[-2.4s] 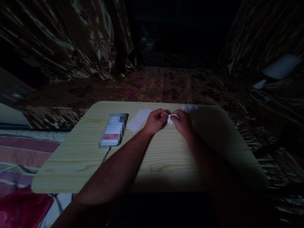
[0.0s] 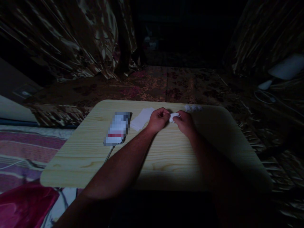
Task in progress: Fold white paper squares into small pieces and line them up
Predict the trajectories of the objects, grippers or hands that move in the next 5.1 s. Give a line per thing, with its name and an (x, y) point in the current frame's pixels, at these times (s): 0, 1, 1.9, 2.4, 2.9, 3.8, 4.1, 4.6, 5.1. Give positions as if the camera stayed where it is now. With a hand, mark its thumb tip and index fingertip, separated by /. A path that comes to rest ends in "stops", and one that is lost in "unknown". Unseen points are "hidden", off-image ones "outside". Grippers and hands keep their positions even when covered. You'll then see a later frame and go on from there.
small folded white paper: (173, 117) (172, 116) (171, 114) (170, 113) stops
right hand: (174, 118)/(174, 119) (174, 115)/(173, 115) (176, 111)/(179, 111) (173, 114)/(176, 114) (174, 114)/(175, 114) (172, 116)/(172, 116) (172, 117)/(171, 117) (172, 117)/(171, 117) (173, 116)/(174, 116)

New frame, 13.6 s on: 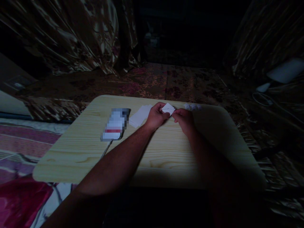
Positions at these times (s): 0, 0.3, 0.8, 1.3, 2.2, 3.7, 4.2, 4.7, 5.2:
left hand: (171, 115)/(167, 108) (171, 115)/(168, 108) (168, 107)/(166, 111) (168, 108)/(166, 111) (169, 111)/(167, 109) (172, 116)/(169, 111) (173, 116)/(170, 114) (172, 113)/(170, 114) (172, 112)/(170, 114)

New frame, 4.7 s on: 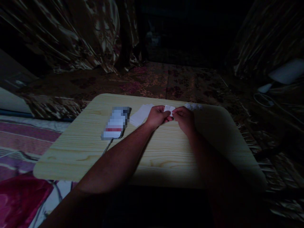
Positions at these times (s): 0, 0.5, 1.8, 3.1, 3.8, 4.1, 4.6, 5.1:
small folded white paper: (169, 110) (169, 109) (169, 109) (167, 111) (166, 112) (167, 112) (168, 112) (168, 116)

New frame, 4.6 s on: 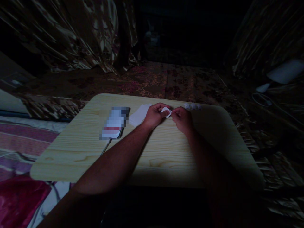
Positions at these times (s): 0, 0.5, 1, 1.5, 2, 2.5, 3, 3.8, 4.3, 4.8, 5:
small folded white paper: (167, 111) (167, 116) (167, 117) (167, 117) (167, 116) (168, 116) stops
left hand: (171, 113)/(170, 108) (171, 113)/(167, 115) (171, 115)/(167, 116) (171, 115)/(167, 116) (171, 113)/(169, 112) stops

